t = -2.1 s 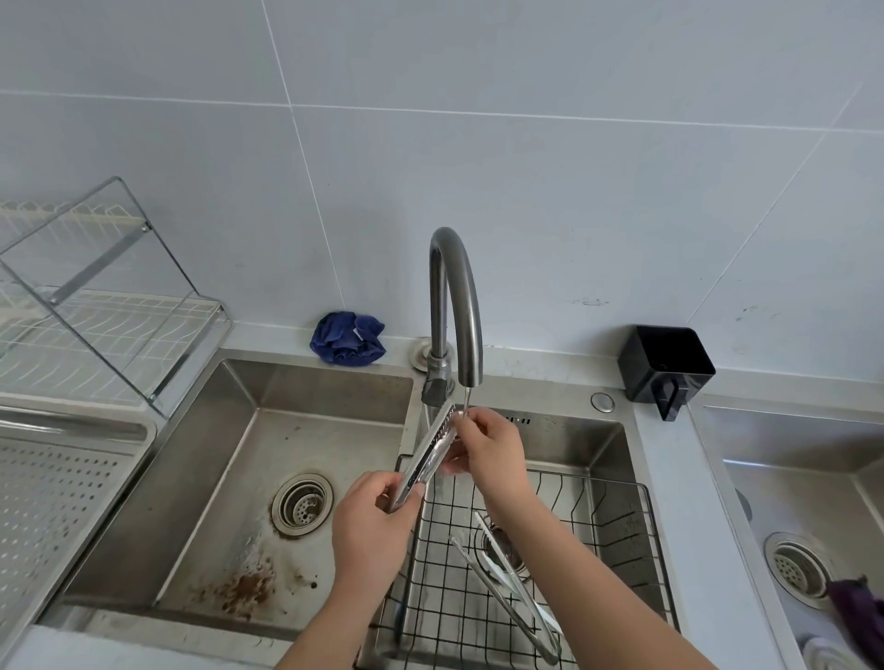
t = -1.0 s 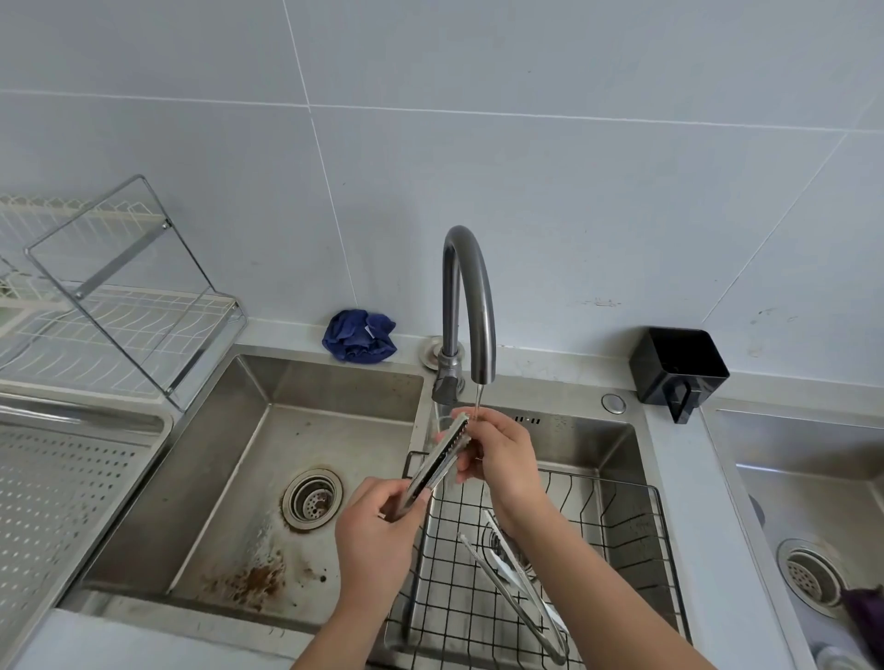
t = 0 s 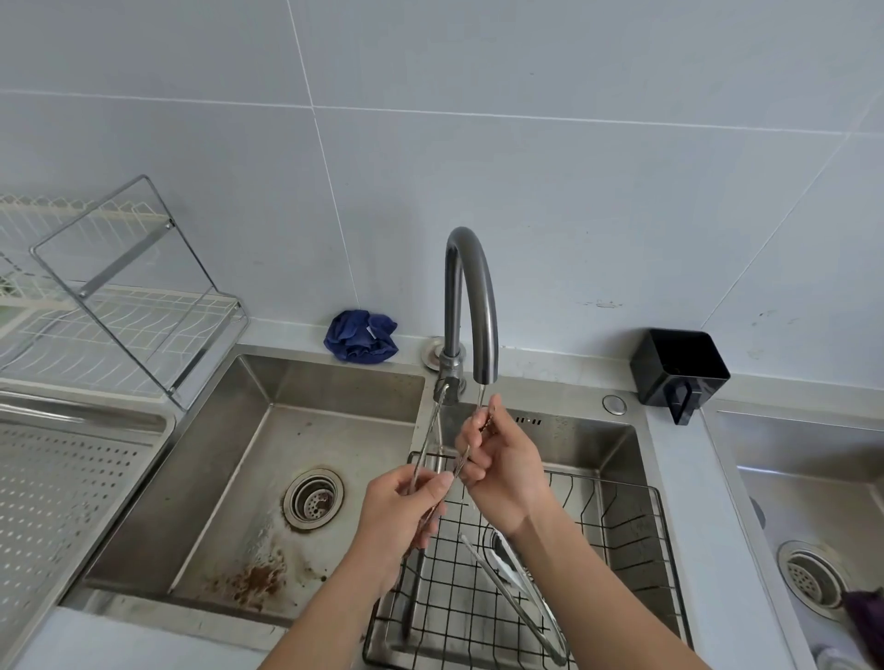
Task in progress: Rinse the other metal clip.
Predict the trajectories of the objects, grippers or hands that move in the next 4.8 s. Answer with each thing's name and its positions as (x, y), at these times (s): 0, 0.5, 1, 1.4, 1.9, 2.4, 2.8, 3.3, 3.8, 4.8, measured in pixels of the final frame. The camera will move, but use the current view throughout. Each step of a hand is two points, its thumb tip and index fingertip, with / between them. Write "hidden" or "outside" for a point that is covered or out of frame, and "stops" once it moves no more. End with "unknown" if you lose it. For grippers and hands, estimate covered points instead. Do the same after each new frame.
metal tongs: (439, 467) (439, 486) (444, 476) (454, 471) (464, 465) (461, 450) (462, 466) (446, 502) (482, 545) (448, 583)
left hand: (452, 479)/(445, 489) (440, 468)/(454, 493) (447, 466)/(458, 489) (451, 437)/(467, 473) (451, 429)/(480, 446) (482, 450)/(490, 447) (475, 460)/(477, 463) (466, 502)/(461, 514) (468, 527)/(465, 523) (434, 597)/(422, 545)
right hand: (488, 394)/(474, 423) (457, 406)/(453, 412) (455, 407)/(450, 429) (456, 404)/(446, 430) (477, 388)/(455, 412) (463, 409)/(459, 414) (494, 410)/(512, 402) (473, 396)/(454, 407) (489, 487)/(483, 486) (445, 380)/(457, 392)

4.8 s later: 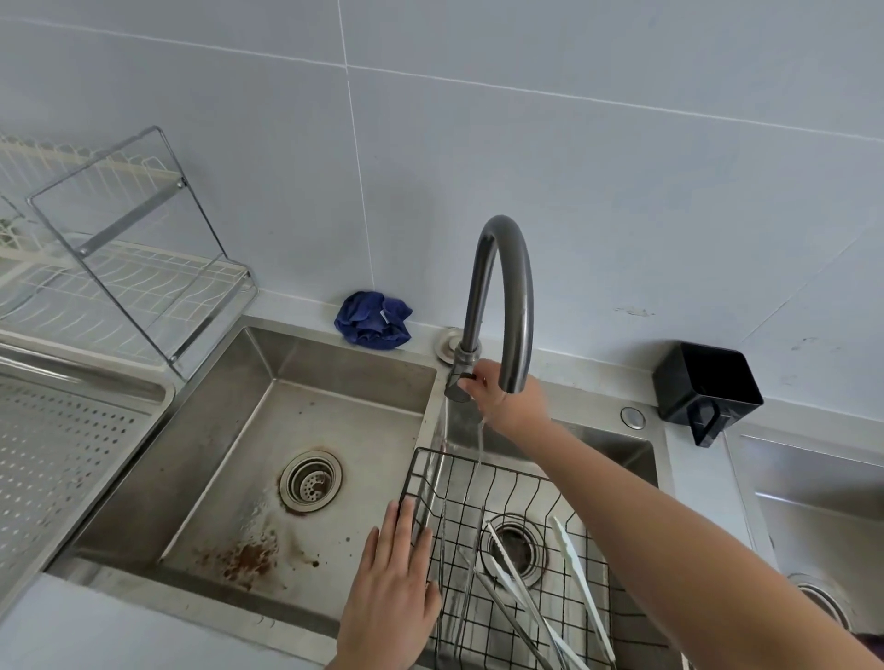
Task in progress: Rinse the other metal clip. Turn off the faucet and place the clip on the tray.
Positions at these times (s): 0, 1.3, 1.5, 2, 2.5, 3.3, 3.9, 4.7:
metal tongs: (519, 608) (522, 607) (517, 611) (508, 587) (418, 567) outside outside outside
white-tipped tongs: (566, 608) (590, 627) (590, 621) (598, 595) (506, 580) outside outside outside
left hand: (430, 601)/(420, 545) (529, 553)/(498, 560) (506, 555)/(497, 566) (473, 533)/(483, 550) (389, 502)/(403, 519) outside outside outside
right hand: (461, 377)/(472, 391) (582, 616)/(590, 596) (611, 614)/(596, 601) (621, 567)/(611, 564) (554, 542)/(547, 545) (118, 503)/(120, 491) (4, 445)/(15, 440) (28, 451)/(24, 459)

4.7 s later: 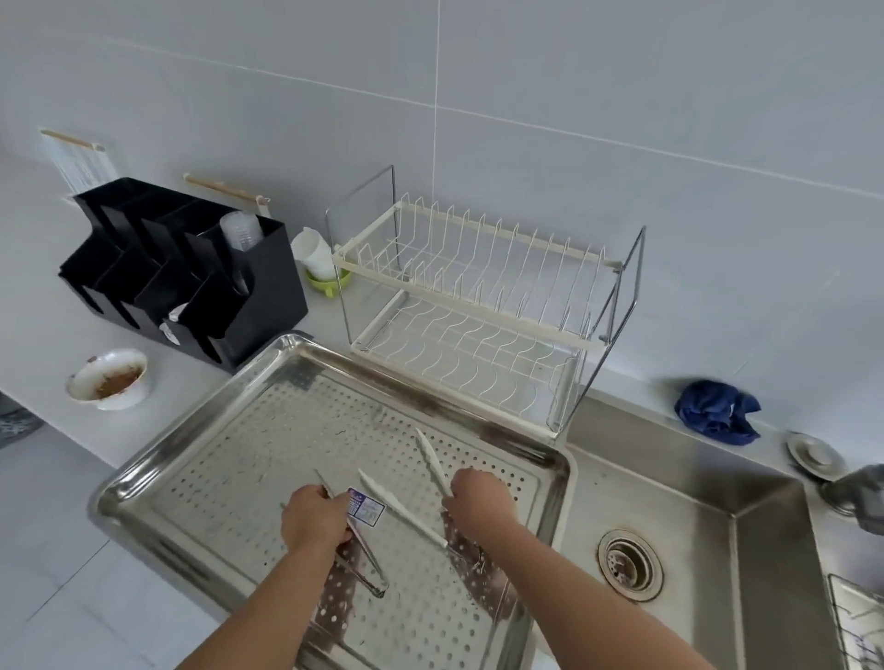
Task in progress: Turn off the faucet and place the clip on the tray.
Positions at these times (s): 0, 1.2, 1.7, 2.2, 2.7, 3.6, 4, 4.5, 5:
metal tongs: outside outside outside outside outside (668, 586) (496, 563) (417, 577) (400, 553)
metal tongs: (345, 539) (326, 508) (326, 508) (326, 508) (326, 508) (326, 508) (326, 508) (329, 523) (326, 502)
left hand: (345, 497)/(340, 514) (613, 567)/(609, 522) outside outside outside (547, 630)/(530, 586) (400, 601)/(387, 559) (347, 522)/(320, 517) (329, 512)/(308, 470)
right hand: (454, 494)/(461, 504) (732, 620)/(731, 601) outside outside outside (658, 602)/(659, 561) (494, 592)/(515, 576) (425, 599)/(434, 563) (397, 571)/(417, 551)

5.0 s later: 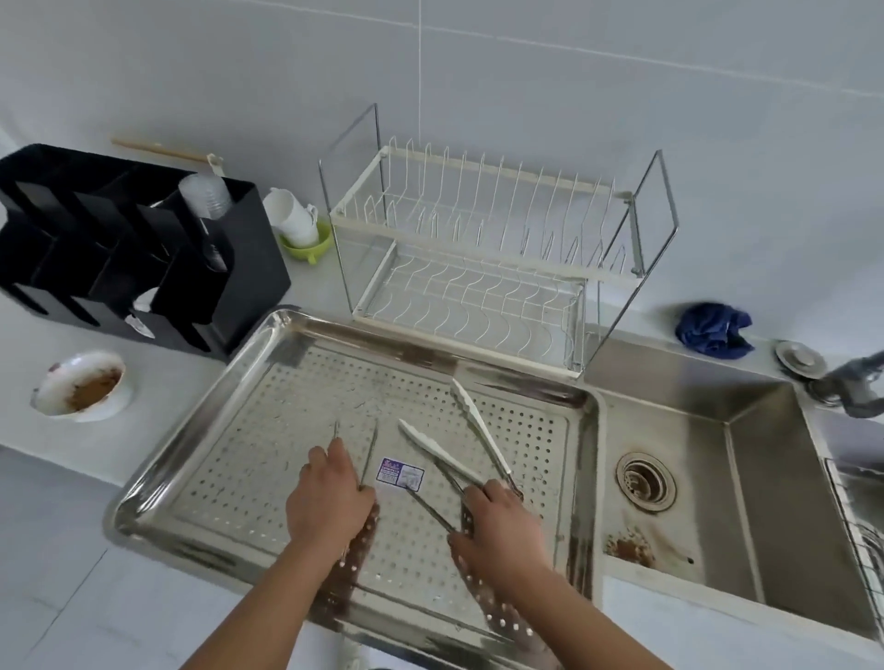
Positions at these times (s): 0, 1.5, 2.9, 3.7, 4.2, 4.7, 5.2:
metal tongs: (450, 511) (362, 486) (348, 494) stops
metal tongs: (354, 477) (314, 462) (294, 475) stops
white-tipped tongs: (467, 446) (467, 446) (462, 433) (438, 506) (431, 513) (423, 517) (418, 514)
left hand: (368, 485)/(337, 448) (313, 470)/(293, 455) (266, 453)/(273, 434) (269, 458)/(275, 439) (268, 463)/(277, 437) (303, 481)/(281, 434) (304, 481)/(283, 436)
right hand: (451, 529)/(465, 507) (340, 494)/(386, 467) (443, 457)/(474, 432) (402, 516)/(467, 481) (395, 527)/(465, 491) (388, 526)/(461, 492) (384, 526)/(458, 491)

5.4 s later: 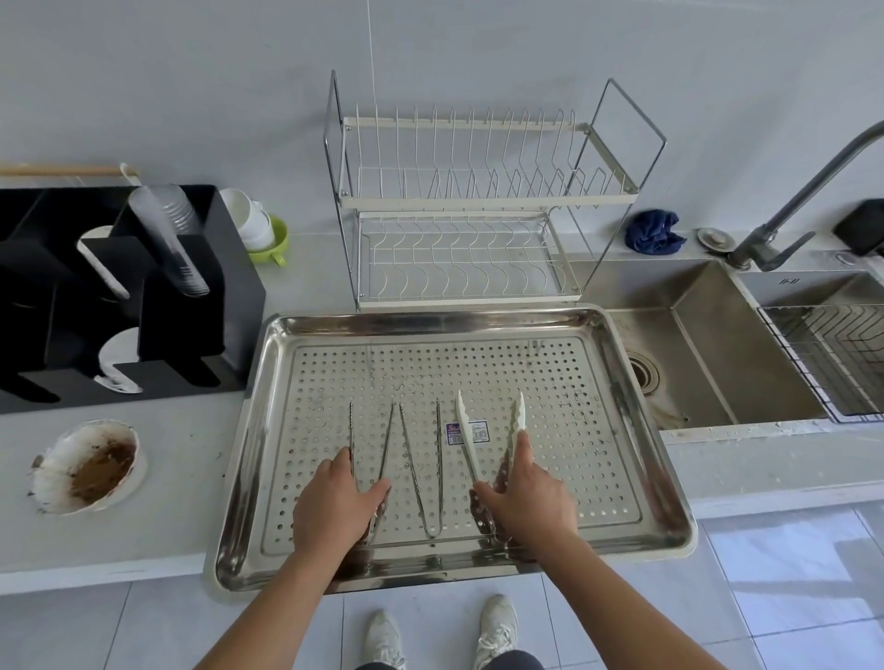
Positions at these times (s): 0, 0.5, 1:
left hand: (389, 471)/(342, 442) (389, 472)/(347, 450) (365, 461)/(332, 443)

